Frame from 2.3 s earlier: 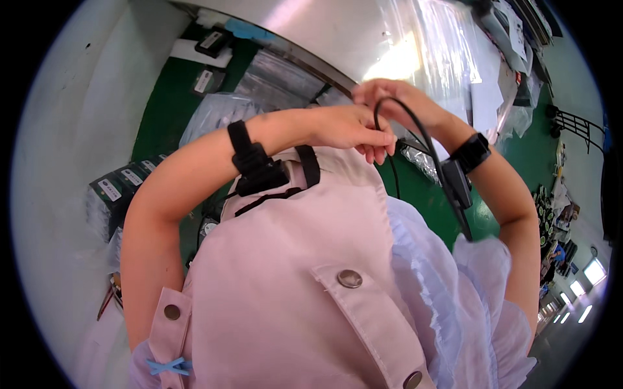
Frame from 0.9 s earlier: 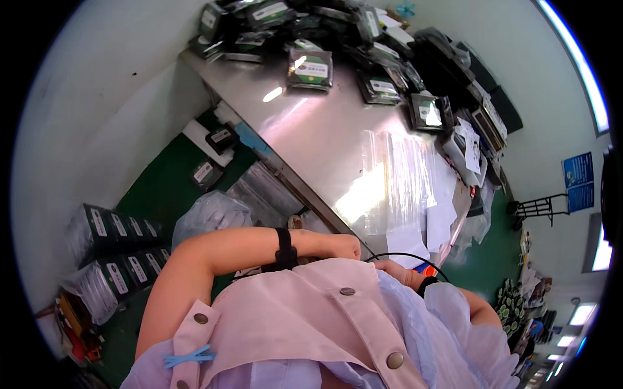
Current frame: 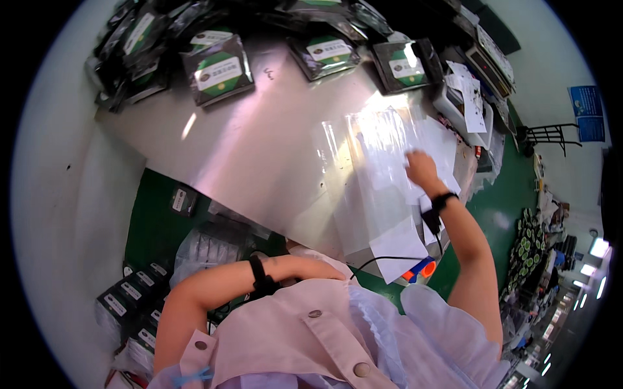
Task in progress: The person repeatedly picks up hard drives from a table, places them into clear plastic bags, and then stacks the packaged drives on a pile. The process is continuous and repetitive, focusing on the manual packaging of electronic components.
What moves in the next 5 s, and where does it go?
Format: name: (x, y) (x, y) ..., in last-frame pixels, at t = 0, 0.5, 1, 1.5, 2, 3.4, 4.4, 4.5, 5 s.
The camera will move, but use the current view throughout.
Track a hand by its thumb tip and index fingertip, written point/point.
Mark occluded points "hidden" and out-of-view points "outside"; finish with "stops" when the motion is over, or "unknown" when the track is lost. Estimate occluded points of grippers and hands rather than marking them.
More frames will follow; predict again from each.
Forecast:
dark packet with green and white label: (405, 64) (405, 64) (339, 110) (255, 176) stops
dark packet with green and white label: hidden hidden (425, 69) (425, 69) (411, 60) (317, 154) (330, 138) (301, 139) (251, 297)
dark packet with round white label: hidden hidden (397, 48) (397, 48) (397, 48) (361, 88) (231, 210) (234, 212) (216, 263)
left hand: (334, 291)/(340, 287) (236, 198)/(234, 205) (257, 183)/(257, 187) (293, 108)/(287, 121) (294, 116)/(286, 127) (291, 113)/(288, 120) (210, 228)/(204, 219) (211, 231)/(206, 221) (189, 292)/(184, 282)
right hand: (408, 167)/(407, 158) (407, 85)/(401, 94) (355, 132)/(343, 135) (421, 94)/(411, 102) (413, 80)/(409, 79) (371, 108)/(374, 104) (341, 169)/(346, 152) (330, 176)/(331, 156) (229, 258)/(227, 233)

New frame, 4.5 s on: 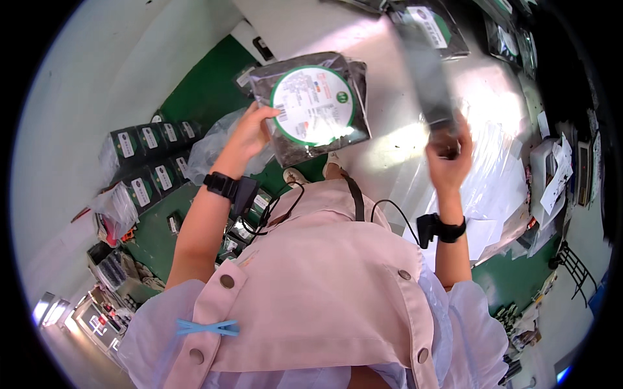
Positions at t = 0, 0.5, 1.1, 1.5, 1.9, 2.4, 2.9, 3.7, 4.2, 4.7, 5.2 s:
dark packet with green and white label: (358, 83) (358, 83) (358, 83) (358, 83) (358, 83) (358, 83) (358, 83) (303, 93) (202, 191) (230, 149) hidden
dark packet with green and white label: (428, 86) (271, 201) (216, 229) (224, 260) (192, 202) (223, 175) (216, 155) hidden hidden hidden hidden
dark packet with round white label: (311, 107) (260, 146) (179, 190) (193, 236) (165, 200) (209, 171) (207, 153) hidden hidden hidden hidden
large clear plastic bag: (222, 151) (222, 151) (222, 151) (222, 151) (222, 151) (209, 168) (214, 167) (232, 163) (235, 164) (236, 154) (238, 157)
left hand: (277, 110)/(276, 98) (211, 160)/(212, 147) (161, 258)/(151, 216) (187, 272)/(178, 261) (189, 230)/(186, 224) (216, 174)/(210, 171) (225, 159)/(218, 154) (232, 176)/(227, 154) (202, 219)/(189, 203) (237, 154)/(237, 147) (224, 176)/(224, 166)
right hand: (432, 137)/(449, 120) (284, 146)/(295, 121) (194, 177)/(198, 178) (199, 210)/(201, 222) (212, 169)/(219, 161) (198, 183)/(206, 178) (224, 215)/(225, 221) (326, 107)/(328, 104) (241, 138)/(243, 124) (248, 87)/(260, 76) (439, 43)/(433, 46)

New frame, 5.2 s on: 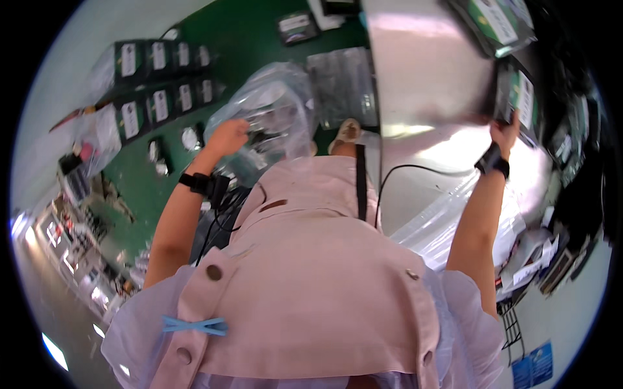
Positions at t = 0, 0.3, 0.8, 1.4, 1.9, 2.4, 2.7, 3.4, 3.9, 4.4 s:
dark packet with green and white label: (517, 97) (348, 76) (215, 179) (242, 125) hidden hidden hidden hidden hidden hidden
dark packet with green and white label: (494, 21) (494, 21) (494, 21) (494, 21) outside (169, 104) (178, 163) (212, 136) (216, 99) (223, 65)
large clear plastic bag: (265, 122) (243, 134) (250, 123) (254, 121) (254, 113) (234, 123) (248, 120) (231, 117) (228, 90) (238, 88)
left hand: (242, 139)/(244, 126) (252, 176)/(246, 128) (190, 191)/(187, 177) (258, 119)/(257, 111) (237, 142)/(233, 126) (178, 146)/(159, 129) (180, 193)/(168, 182) (199, 154)/(196, 140) (232, 90)/(230, 82) (244, 111)/(243, 96)
right hand: (515, 112)/(508, 110) (359, 140)/(357, 109) (253, 87)/(259, 82) (248, 61)/(259, 48) (465, 16)/(468, 22) (214, 143)/(229, 111) (253, 81)/(255, 66) (229, 86)/(237, 84) (181, 95)/(179, 97) (275, 118)/(268, 139)

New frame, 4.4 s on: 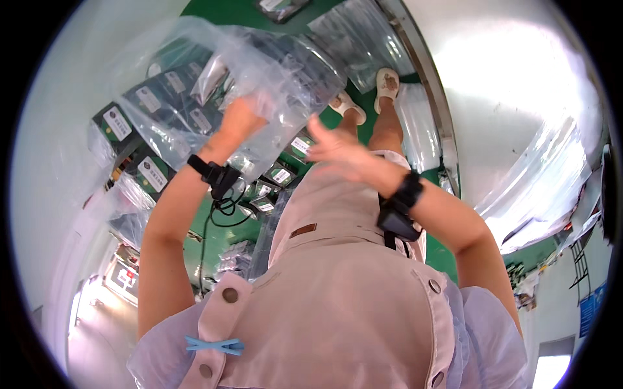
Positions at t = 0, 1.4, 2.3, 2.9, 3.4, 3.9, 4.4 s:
dark packet with green and white label: (216, 80) (251, 83) hidden hidden hidden hidden hidden
large clear plastic bag: (248, 92) (252, 113) (228, 137) (270, 105) (257, 98) (257, 90) (245, 100)
left hand: (267, 115)/(259, 98) (276, 111)/(264, 81) (215, 86)/(212, 67) (263, 84)/(249, 60) (274, 80)/(240, 54) (298, 98)/(269, 65) (289, 108)/(252, 71)
right hand: (310, 120)/(310, 143) (292, 221)/(300, 215) (217, 49)/(217, 25) (204, 125)/(201, 115) (283, 70)/(298, 65) (271, 144)/(276, 160) (255, 161)/(269, 171)

